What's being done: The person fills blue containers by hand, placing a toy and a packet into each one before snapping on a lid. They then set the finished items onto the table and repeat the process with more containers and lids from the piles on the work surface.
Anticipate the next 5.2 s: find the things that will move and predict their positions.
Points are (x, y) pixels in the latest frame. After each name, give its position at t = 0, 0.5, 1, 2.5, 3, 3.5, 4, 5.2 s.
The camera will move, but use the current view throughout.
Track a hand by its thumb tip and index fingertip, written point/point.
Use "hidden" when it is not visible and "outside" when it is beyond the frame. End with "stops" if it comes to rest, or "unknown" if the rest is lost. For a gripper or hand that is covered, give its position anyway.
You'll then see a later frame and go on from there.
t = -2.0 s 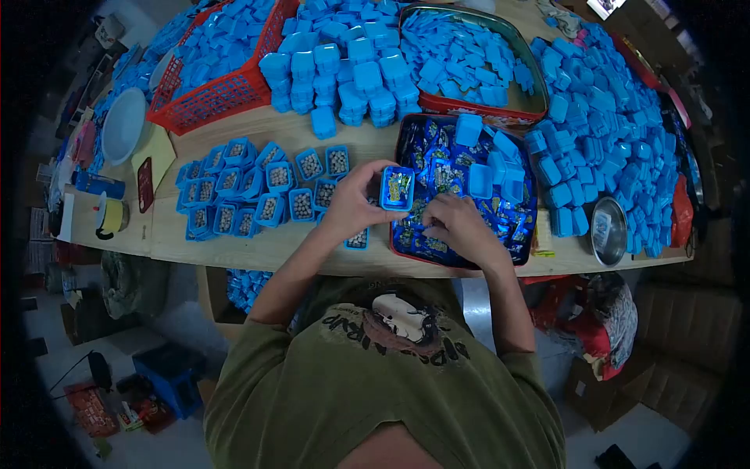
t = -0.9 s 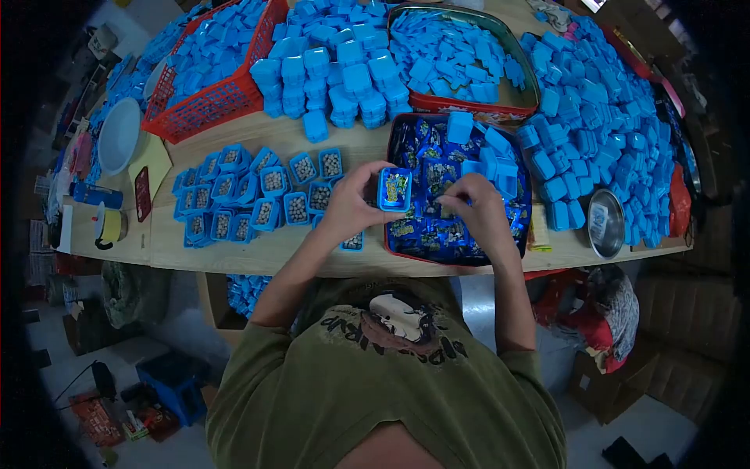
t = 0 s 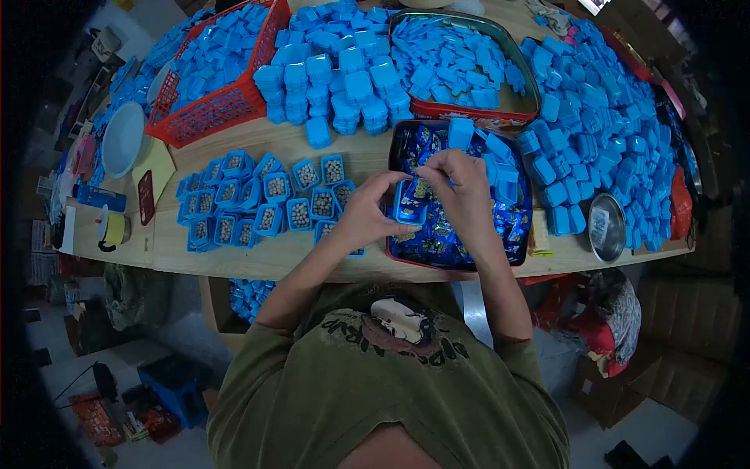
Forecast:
small blue plastic container: (409, 202) (410, 200) (413, 196) (415, 200) (413, 200) (413, 205) (399, 186) (399, 196)
blue plastic lid with tabs: hidden hidden hidden (419, 198) (415, 199) (413, 203) (401, 188) (398, 201)
left hand: (410, 225)/(406, 176) (416, 226)/(409, 177) (420, 222)/(411, 170) (413, 226)/(409, 171) (414, 221)/(411, 171) (415, 223)/(417, 182) (399, 190)/(388, 152) (411, 211)/(394, 159)
right hand: (425, 171)/(435, 170) (431, 197)/(428, 185) (419, 200)/(420, 189) (420, 162)/(421, 167) (419, 163)/(430, 164) (418, 176)/(430, 178) (408, 206)/(416, 177) (427, 205)/(438, 173)

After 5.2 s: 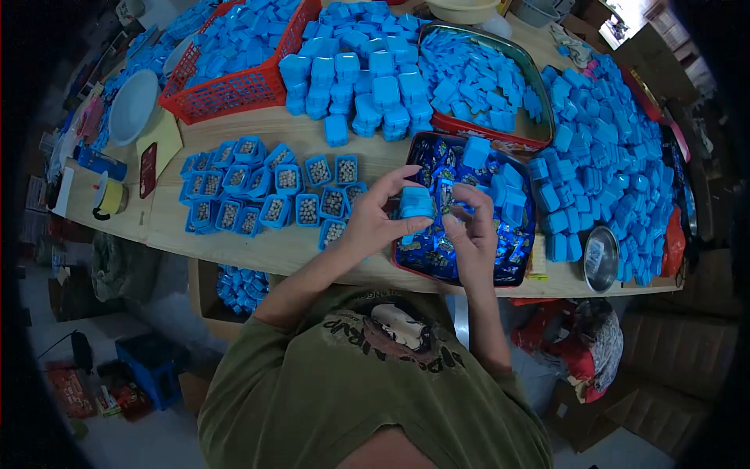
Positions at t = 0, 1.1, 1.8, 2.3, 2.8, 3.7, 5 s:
small blue plastic container: (416, 206) (429, 233) (422, 227) (425, 234) (416, 227) (421, 233) (423, 200)
blue plastic lid with tabs: (415, 211) (429, 231) (422, 227) (426, 231) (416, 227) (418, 240) (423, 205)
left hand: (426, 223)/(416, 169) (424, 260)/(443, 252) (431, 246)/(456, 216) (427, 262)/(449, 252) (423, 244)/(439, 221) (436, 244)/(438, 190) (431, 213)/(434, 178)
right hand: (443, 219)/(458, 190) (437, 250)/(430, 214) (433, 226)/(441, 210) (434, 245)/(426, 213) (429, 223)/(430, 206) (431, 224)/(436, 218) (438, 209)/(435, 193)

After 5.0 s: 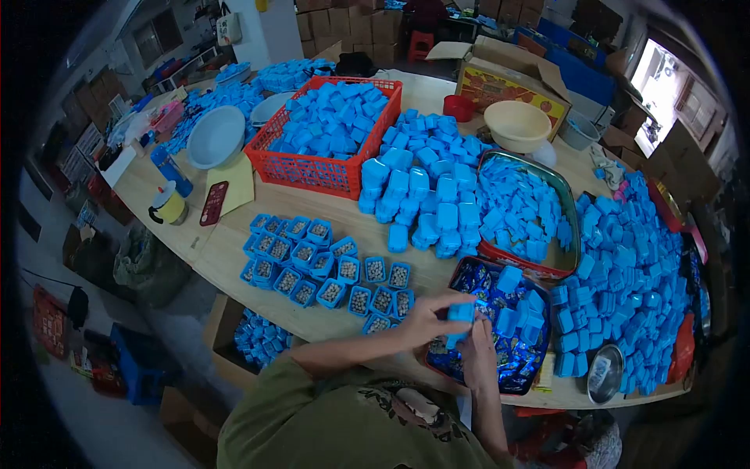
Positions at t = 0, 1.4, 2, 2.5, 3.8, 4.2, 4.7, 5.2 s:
small blue plastic container: (461, 315) (454, 320) (450, 336) (463, 331) (461, 339) (459, 342) (462, 329) (455, 342)
blue plastic lid with tabs: (459, 319) (455, 319) (450, 336) (463, 331) (461, 337) (459, 341) (463, 326) (455, 341)
left hand: (465, 326)/(473, 300) (447, 325)/(452, 304) (454, 340)/(462, 307) (454, 352)/(474, 328) (452, 357)/(477, 355) (451, 361)/(472, 356) (457, 348)/(479, 334) (445, 357)/(472, 358)
right hand: (471, 324)/(470, 310) (469, 320)/(478, 306) (462, 327)/(467, 316) (472, 334)/(475, 331) (468, 351)/(457, 332) (464, 352)/(460, 334) (470, 340)/(476, 333) (460, 355)/(457, 333)

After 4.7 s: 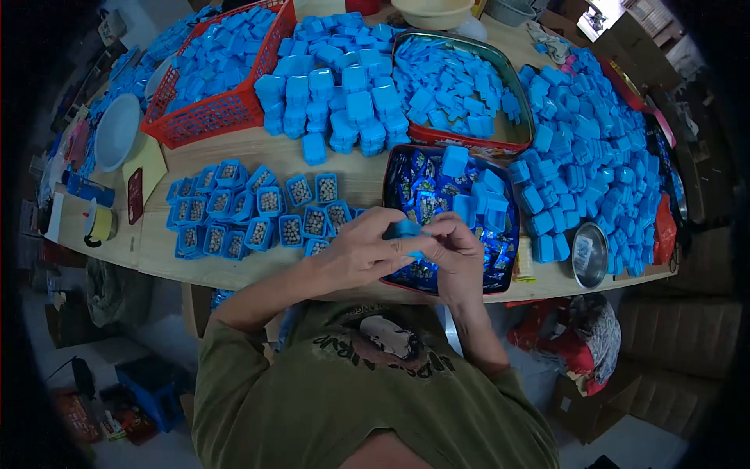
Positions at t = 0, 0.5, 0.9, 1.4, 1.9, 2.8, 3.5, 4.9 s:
small blue plastic container: (405, 233) (401, 251) (399, 239) (404, 215) (397, 232) (399, 256) (314, 132) (313, 134)
small blue plastic container: (299, 191) (299, 191) (299, 191) (299, 191) (299, 191) (299, 191) (299, 191) (303, 171)
blue plastic lid with tabs: (405, 230) (401, 250) (399, 238) (405, 212) (397, 231) (398, 253) (313, 130) (313, 132)
left hand: (407, 257)/(427, 235) (394, 272)/(426, 268) (405, 257)/(421, 219) (393, 221)/(391, 196) (403, 252)/(408, 198) (397, 285)/(420, 273) (321, 122)/(313, 126) (307, 190)/(303, 150)
right hand: (419, 244)/(424, 234) (413, 264)/(405, 238) (417, 233)/(411, 223) (421, 229)/(423, 203) (414, 230)/(424, 223) (415, 269)/(412, 240) (416, 241)/(418, 216) (437, 466)/(426, 457)

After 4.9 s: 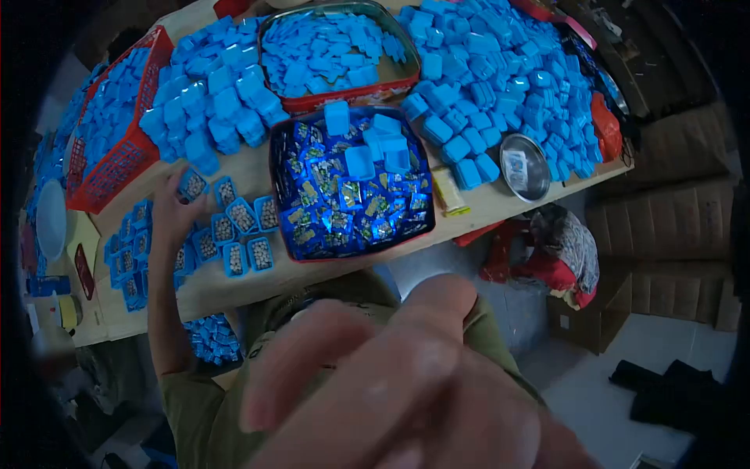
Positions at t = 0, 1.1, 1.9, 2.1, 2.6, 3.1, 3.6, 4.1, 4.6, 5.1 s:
small blue plastic container: (192, 185) (294, 203) (298, 214) (295, 212) (281, 208) (287, 208) (296, 208) (288, 205) (292, 198) (292, 199)
blue plastic insert cup: (360, 162) (322, 181) (306, 207) (302, 206) (285, 203) (291, 205) (300, 206) (291, 203) (297, 196) (298, 197)
blue foil packet: hidden hidden hidden hidden hidden (327, 193) (298, 206) (291, 203) hidden hidden
left hand: (202, 201)/(187, 166) (308, 228)/(289, 177) (310, 236)/(297, 183) (311, 232)/(294, 181) (296, 226)/(276, 183) (302, 229)/(285, 185) (307, 230)/(291, 184) (301, 227)/(282, 185) (303, 216)/(282, 173) (308, 225)/(283, 179)
right hand: (357, 454)/(339, 445) (334, 189)/(343, 194) (320, 209)/(331, 210) (316, 209)/(327, 211) (341, 206)/(345, 181) (332, 184)/(344, 188) (299, 196)/(311, 187) (340, 190)/(338, 180) (299, 198)/(315, 201) (296, 197)/(310, 181)

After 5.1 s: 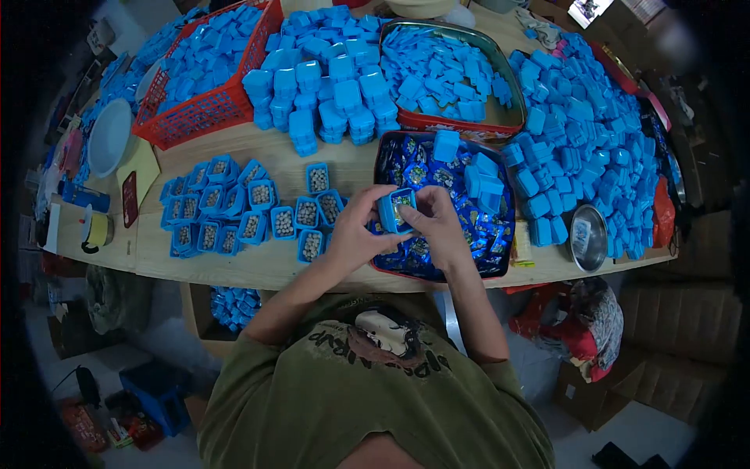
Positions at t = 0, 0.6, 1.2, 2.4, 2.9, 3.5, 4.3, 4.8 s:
small blue plastic container: (398, 211) (389, 199) (372, 184) (386, 205) (383, 204) (383, 201) (396, 203) (391, 212)
blue plastic insert cup: (401, 210) (389, 197) (372, 183) hidden hidden hidden hidden hidden
blue foil packet: (402, 210) (389, 197) (372, 183) hidden hidden hidden hidden hidden
blue plastic lid with tabs: hidden hidden hidden (388, 202) (383, 201) (384, 200) (397, 203) (390, 218)
left hand: (404, 240)/(395, 189) (399, 222)/(387, 174) (386, 208)/(371, 163) (389, 230)/(379, 178) (386, 231)/(379, 195) (385, 195)/(373, 163) (396, 201)/(392, 171) (402, 227)/(393, 175)
right hand: (400, 210)/(415, 199) (389, 194)/(408, 169) (413, 97)/(406, 92) (385, 181)/(394, 175) (393, 182)/(393, 179) (382, 217)/(388, 200) (395, 218)/(400, 200) (399, 210)/(405, 192)

